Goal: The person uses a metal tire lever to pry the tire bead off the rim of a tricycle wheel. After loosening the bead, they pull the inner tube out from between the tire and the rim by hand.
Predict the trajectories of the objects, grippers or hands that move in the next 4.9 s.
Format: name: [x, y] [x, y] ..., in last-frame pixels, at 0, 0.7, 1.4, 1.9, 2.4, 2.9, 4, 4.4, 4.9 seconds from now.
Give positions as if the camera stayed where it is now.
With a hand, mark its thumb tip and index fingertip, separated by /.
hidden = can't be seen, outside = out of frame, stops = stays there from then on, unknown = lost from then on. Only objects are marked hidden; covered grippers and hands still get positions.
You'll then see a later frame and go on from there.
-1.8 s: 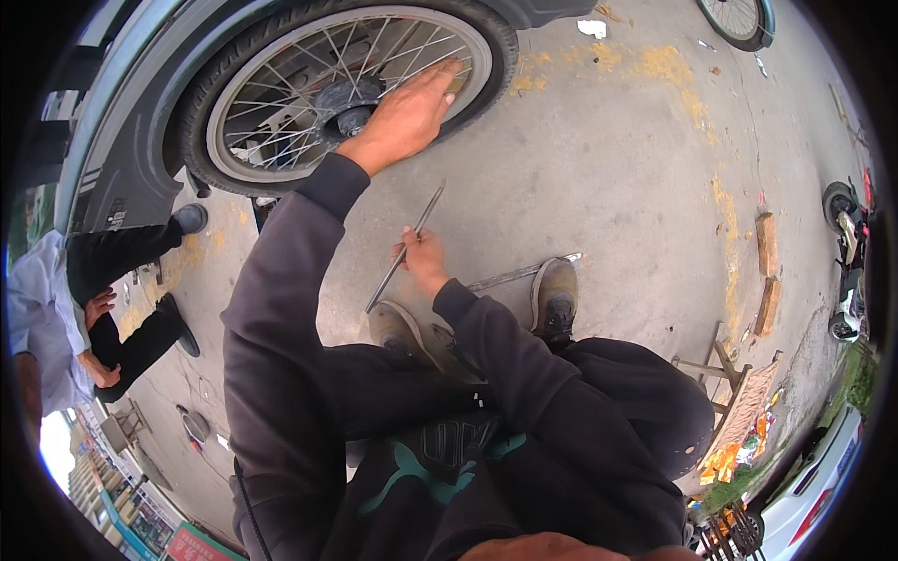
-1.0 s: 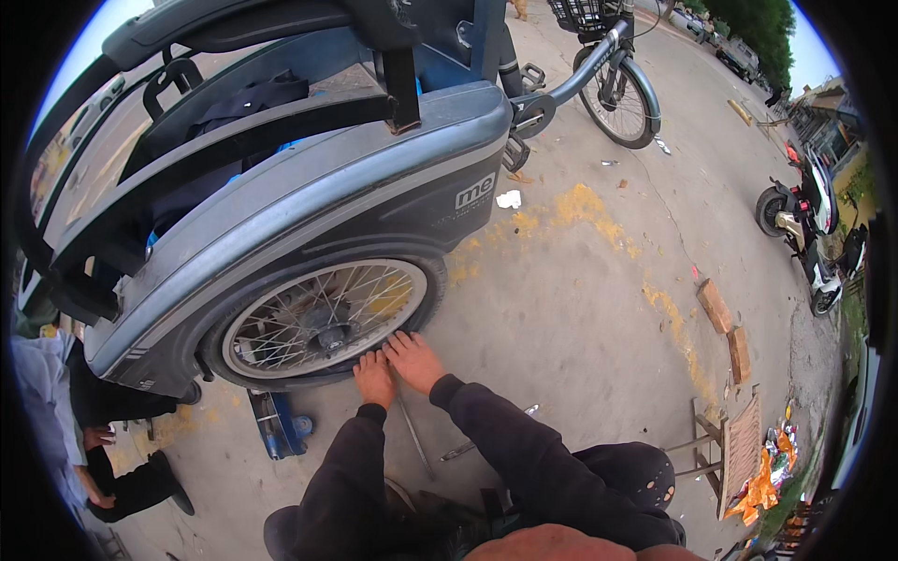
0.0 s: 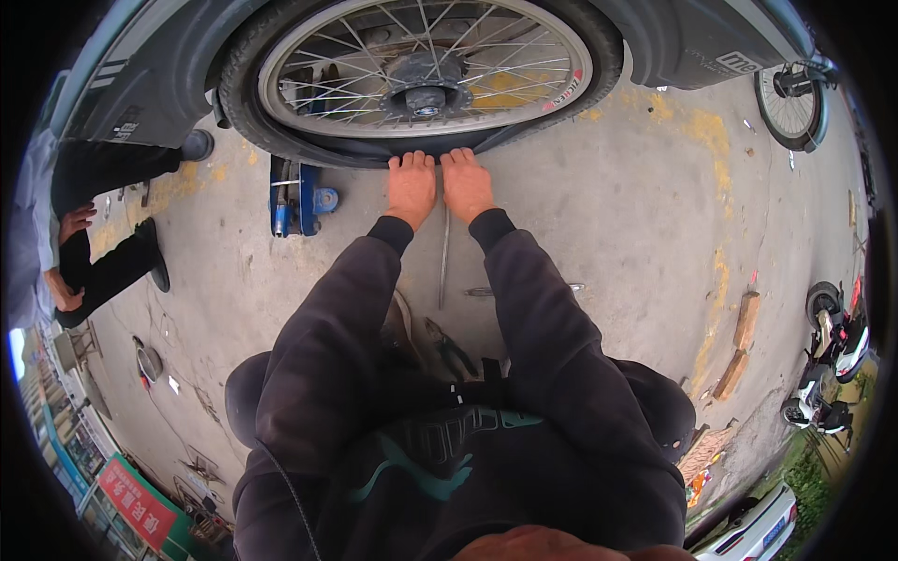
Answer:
left hand: [425, 171]/[424, 164] [417, 169]/[417, 166] [427, 168]/[427, 165] [427, 169]/[427, 162] [440, 167]/[439, 164] [427, 171]/[428, 168] [393, 168]/[394, 161] [438, 165]/[440, 156] [417, 167]/[416, 160]
right hand: [451, 175]/[449, 165] [463, 157]/[461, 148] [451, 181]/[444, 152] [446, 188]/[437, 167] [460, 174]/[457, 158] [458, 167]/[452, 155] [492, 150]/[492, 140] [460, 177]/[458, 166] [485, 179]/[486, 159]

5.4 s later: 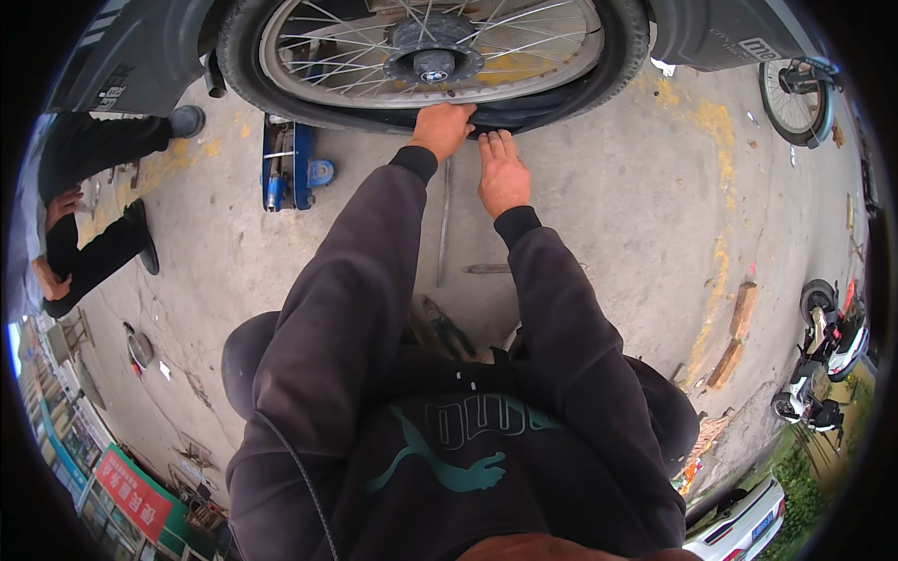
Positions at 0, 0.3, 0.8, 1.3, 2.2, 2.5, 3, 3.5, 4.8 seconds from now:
spoked tricycle wheel with black tire: [432, 49] [431, 50] [434, 51] [427, 79] [427, 79] [427, 79] [427, 79] [432, 56] [418, 44]
dark rubber inner tube: [484, 112] [469, 110] [393, 271] [413, 245] [452, 246] [449, 237] [461, 290] [512, 184] [540, 101]
left hand: [469, 125]/[468, 114] [459, 118]/[455, 113] [358, 275]/[375, 262] [385, 261]/[406, 228] [401, 178]/[414, 181] [411, 167]/[407, 178] [460, 331]/[436, 321] [339, 120]/[351, 103] [325, 124]/[355, 97]
right hand: [488, 164]/[485, 135] [483, 165]/[478, 132] [482, 153]/[475, 120] [397, 189]/[411, 170] [467, 260]/[468, 249] [457, 256]/[462, 242] [369, 152]/[371, 177] [430, 170]/[438, 176] [451, 113]/[466, 117]

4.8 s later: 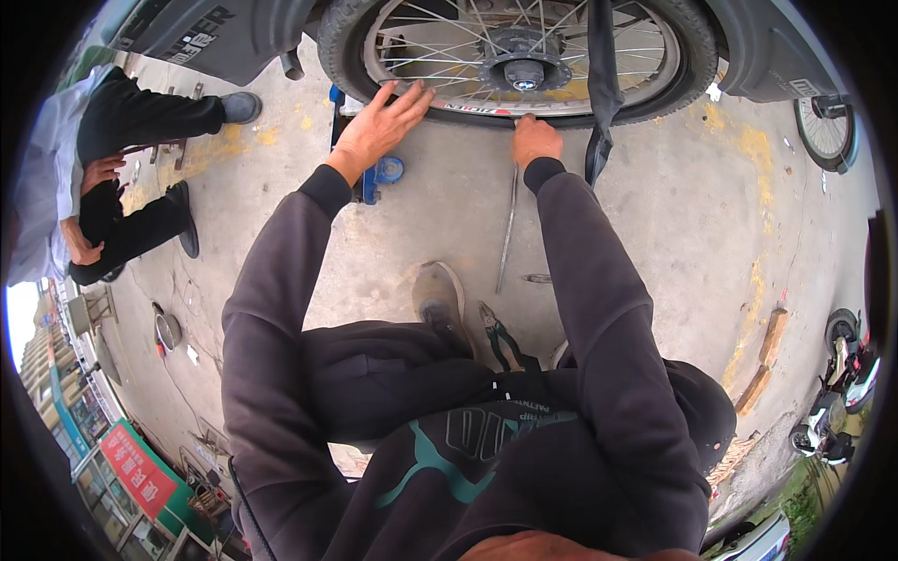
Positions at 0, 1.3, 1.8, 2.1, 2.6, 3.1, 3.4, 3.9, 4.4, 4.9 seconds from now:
spoked tricycle wheel with black tire: [522, 53] [520, 41] [520, 52] [521, 55] [520, 58] [517, 57] [512, 51] [496, 55] [511, 56] [506, 57]
dark rubber inner tube: [600, 119] [514, 78] [533, 128] [547, 130] [555, 124] [566, 154] [518, 150] [501, 118] [505, 138] [447, 199]
left hand: [397, 122]/[429, 99] [426, 124]/[450, 108] [391, 116]/[415, 101] [400, 117]/[419, 96] [417, 138]/[419, 133] [424, 124]/[425, 122] [429, 132]/[428, 129] [408, 129]/[411, 122] [421, 124]/[423, 121] [414, 137]/[420, 128]
right hand: [516, 125]/[528, 129] [498, 89]/[536, 73] [473, 175]/[473, 146] [533, 125]/[533, 128] [545, 123]/[549, 135] [498, 171]/[488, 194] [503, 176]/[513, 186] [496, 118]/[503, 131] [490, 144]/[484, 158] [456, 225]/[453, 251]

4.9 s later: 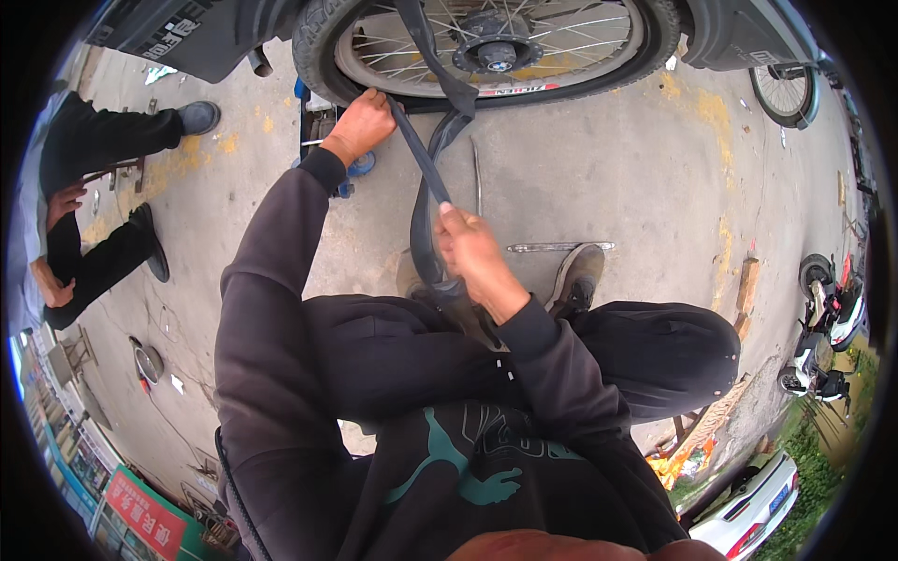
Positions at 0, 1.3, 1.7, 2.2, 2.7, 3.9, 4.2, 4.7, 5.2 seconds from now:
dark rubber inner tube: [432, 182] [458, 113] [492, 126] [510, 159] [448, 107] [516, 142] [526, 150] [515, 137] [521, 159]
left hand: [386, 126]/[391, 117] [321, 78]/[309, 60] [317, 83]/[304, 64] [332, 63]/[311, 25] [349, 82]/[320, 39] [379, 84]/[364, 80] [386, 90]/[369, 85] [377, 99]/[369, 111] [430, 116]/[443, 105]
right hand: [443, 206]/[442, 233] [384, 115]/[389, 134] [421, 142]/[437, 171] [549, 124]/[562, 140] [347, 48]/[357, 63] [529, 115]/[529, 126] [517, 166]/[514, 179] [523, 116]/[530, 111] [498, 190]/[503, 192]

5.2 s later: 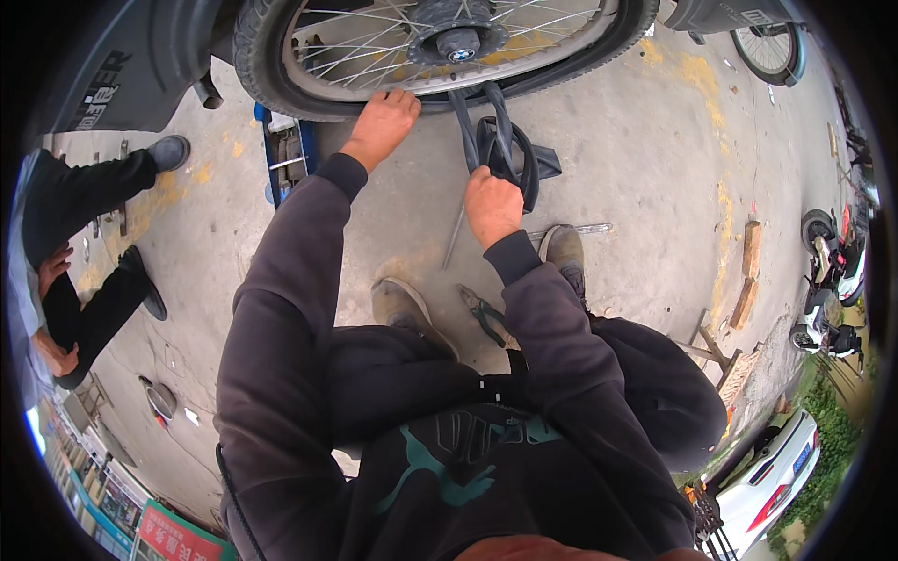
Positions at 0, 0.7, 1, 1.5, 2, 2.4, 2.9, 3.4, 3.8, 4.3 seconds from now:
dark rubber inner tube: [500, 147] [415, 193] [439, 194] stops
left hand: [398, 115]/[410, 102] [413, 137]/[421, 99] [418, 136]/[425, 108] [438, 132]/[441, 112] [421, 126]/[421, 115] [414, 120]/[410, 107] [417, 126]/[414, 103] [414, 121]/[403, 101] [396, 123]/[388, 108] [382, 125]/[375, 108]
right hand: [480, 183]/[486, 185] [364, 217]/[360, 212] [489, 101]/[499, 82] [519, 142]/[510, 116] [500, 145]/[486, 115] [488, 139]/[475, 109] [423, 92]/[427, 82] [407, 87]/[417, 90] [397, 88]/[403, 84] [389, 83]/[397, 76]

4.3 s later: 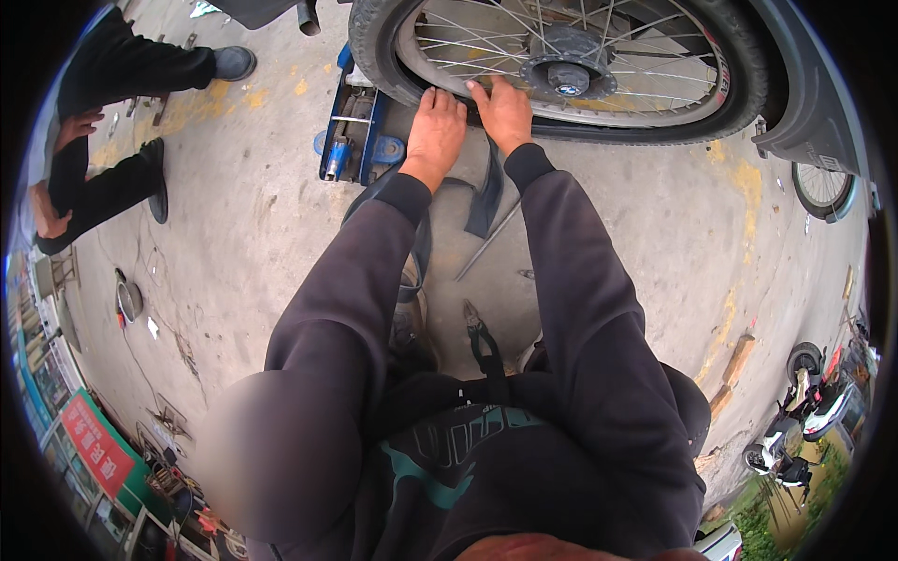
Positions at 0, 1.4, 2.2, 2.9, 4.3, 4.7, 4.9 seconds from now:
flat metal tire lever: [526, 273] [526, 273] [526, 273] [526, 273] [511, 128] [494, 106] [485, 97]
small black valve cap: hidden [472, 86] [474, 100] [558, 188] stops
right hand: [475, 87]/[484, 83] [469, 88]/[478, 83] [478, 87]/[477, 86] [552, 191]/[561, 189] [507, 149]/[519, 139] [491, 124]/[500, 98] [482, 114]/[488, 90]

